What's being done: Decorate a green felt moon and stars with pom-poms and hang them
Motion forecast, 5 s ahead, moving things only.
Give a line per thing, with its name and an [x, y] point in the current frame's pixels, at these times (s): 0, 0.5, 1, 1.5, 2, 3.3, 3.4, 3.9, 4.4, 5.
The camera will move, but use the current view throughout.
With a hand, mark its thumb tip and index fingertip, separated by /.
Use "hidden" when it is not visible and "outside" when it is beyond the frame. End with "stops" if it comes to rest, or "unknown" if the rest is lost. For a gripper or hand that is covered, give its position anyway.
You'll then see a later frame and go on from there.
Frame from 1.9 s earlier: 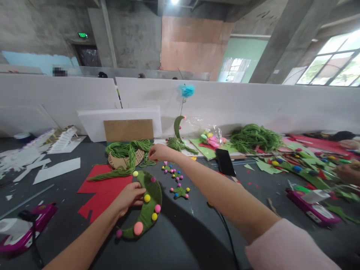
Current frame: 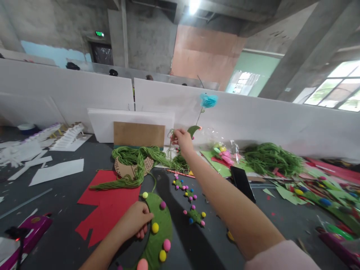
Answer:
green felt moon with pom-poms: [159, 232] [163, 239] [158, 238] [159, 234] [129, 175] stops
green yarn strand: [171, 141] [207, 75] [240, 120] [294, 192] [252, 180] [226, 154] [230, 160] [276, 167] [217, 144] [185, 223]
left hand: [155, 214]/[149, 219] [161, 179]/[158, 176] [150, 187]/[149, 185] [150, 194]/[146, 192] [125, 153]/[122, 150] [161, 179]/[158, 188] [158, 190]/[153, 199] [154, 204]/[156, 185] [165, 168]/[167, 183] [138, 205]/[136, 224]
right hand: [171, 130]/[170, 130] [235, 56]/[237, 57] unknown

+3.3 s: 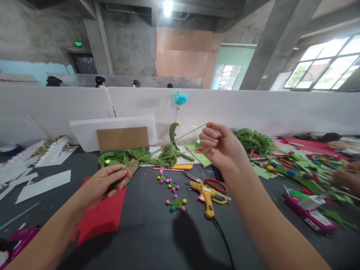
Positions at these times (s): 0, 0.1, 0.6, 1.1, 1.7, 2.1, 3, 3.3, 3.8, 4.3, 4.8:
green yarn strand: [172, 142] [176, 145] [193, 144] [163, 134] [153, 204] [167, 209] [161, 195] [149, 197] [155, 200] [155, 200] [148, 197]
red and yellow scissors: [209, 187] [209, 187] [209, 187] [209, 187] [209, 187] [205, 183] [181, 184] [169, 191] [170, 185] [168, 186] [159, 188]
left hand: [130, 172]/[129, 180] [130, 182]/[128, 191] [131, 196]/[134, 180] [130, 161]/[133, 173] [114, 198]/[113, 213] [147, 191]/[149, 204] [152, 195]/[153, 211] [139, 198]/[141, 212] [150, 199]/[151, 209] [150, 193]/[153, 195] [142, 189]/[141, 193]
right hand: [209, 125]/[218, 129] [218, 120]/[223, 119] [218, 102]/[215, 89] [191, 118]/[188, 113] [197, 193]/[195, 196] [205, 182]/[206, 178] [171, 193]/[175, 189] [159, 205]/[165, 200] [161, 196]/[167, 192] [158, 194]/[163, 190] [150, 198]/[154, 194]

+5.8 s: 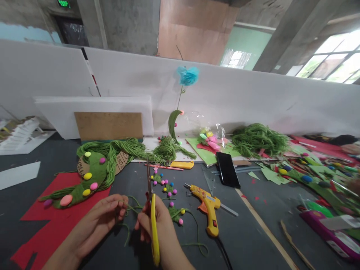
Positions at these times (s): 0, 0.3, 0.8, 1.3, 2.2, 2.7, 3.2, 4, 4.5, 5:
green yarn strand: [133, 209] [133, 209] [131, 217] [126, 213] [129, 214] [136, 226] [137, 215] [122, 212] [124, 208] [125, 213]
red and yellow scissors: [151, 204] [156, 201] [153, 203] [145, 209] [203, 227] [157, 195] [155, 189] [134, 233] [139, 226] [142, 226]
left hand: [124, 202]/[124, 204] [121, 201]/[122, 202] [116, 197]/[116, 200] [110, 193]/[112, 193] [76, 178]/[76, 174] [129, 199]/[129, 198] [130, 197]/[129, 201] [123, 193]/[119, 199] [122, 192]/[121, 198] [128, 193]/[124, 201]
right hand: [135, 215]/[144, 208] [140, 212]/[146, 206] [138, 218]/[144, 210] [132, 225]/[139, 217] [171, 255]/[177, 238] [139, 209]/[150, 198] [138, 196]/[149, 199] [134, 218]/[121, 259] [142, 205]/[126, 251] [145, 207]/[131, 251]

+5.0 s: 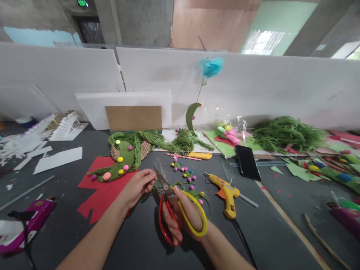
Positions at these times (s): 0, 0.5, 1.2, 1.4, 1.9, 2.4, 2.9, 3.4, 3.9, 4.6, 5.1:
green yarn strand: [157, 189] [166, 189] [158, 185] [161, 187] [166, 189] [166, 195] [162, 186] [151, 185] [157, 185] [159, 196] [161, 192]
red and yellow scissors: [173, 199] [185, 185] [183, 180] [196, 182] [184, 186] [184, 183] [186, 186] [172, 203] [179, 195] [180, 194] [186, 188]
left hand: [158, 174]/[155, 180] [160, 177]/[158, 180] [157, 177]/[159, 178] [153, 172]/[153, 173] [160, 181]/[163, 173] [166, 191]/[163, 192] [153, 175]/[155, 177] [144, 168]/[143, 169] [150, 178]/[150, 179] [158, 179]/[165, 183] [163, 178]/[157, 190]
right hand: [174, 185]/[166, 215] [172, 186]/[178, 195] [166, 189]/[175, 189] [178, 183]/[186, 185] [171, 195]/[178, 195] [170, 192]/[177, 192] [178, 187]/[178, 200] [172, 188]/[166, 220] [181, 180]/[173, 210] [181, 179]/[174, 210] [190, 174]/[188, 200]

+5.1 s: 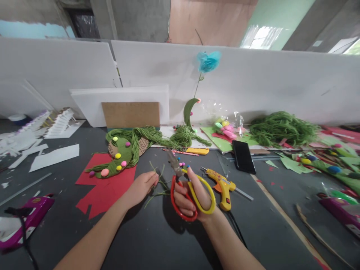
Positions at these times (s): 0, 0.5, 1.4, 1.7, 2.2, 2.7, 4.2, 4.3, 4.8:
green yarn strand: [159, 186] [158, 187] [171, 190] [162, 188] [150, 179] [148, 177] [156, 191] [156, 189] [161, 189]
red and yellow scissors: [183, 181] [176, 179] [189, 174] [183, 177] [172, 193] [174, 190] [175, 191] [176, 190] [188, 179]
left hand: [161, 173]/[155, 184] [156, 172]/[163, 174] [171, 188]/[169, 191] [161, 175]/[161, 181] [142, 160]/[144, 164] [141, 159]/[144, 162] [157, 172]/[154, 186] [157, 171]/[153, 186] [156, 171]/[156, 184]
right hand: [187, 167]/[185, 193] [163, 187]/[171, 183] [172, 180]/[182, 182] [165, 186]/[176, 185] [176, 189]/[168, 210] [175, 176]/[169, 203] [177, 177]/[171, 205] [179, 176]/[171, 204] [191, 167]/[186, 191]

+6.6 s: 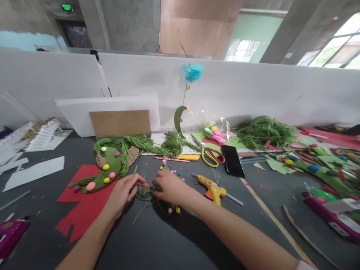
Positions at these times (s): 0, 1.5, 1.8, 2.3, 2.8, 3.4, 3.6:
green yarn strand: [147, 195] [148, 186] [152, 178] [156, 183] [153, 191] [146, 173] [152, 171]
green felt star with pom-poms: [174, 207] [163, 199] [162, 199] [158, 211] [154, 203] [149, 195] [149, 195]
left hand: [139, 174]/[144, 182] [144, 190]/[152, 186] [154, 207]/[164, 194] [157, 200]/[155, 202] [148, 185]/[149, 189] [136, 175]/[141, 173] [131, 176]/[133, 169]
right hand: [158, 188]/[157, 182] [151, 173]/[156, 172] [149, 171]/[155, 170] [165, 158]/[168, 160] [167, 194]/[163, 195] [160, 168]/[161, 173] [161, 148]/[163, 153]

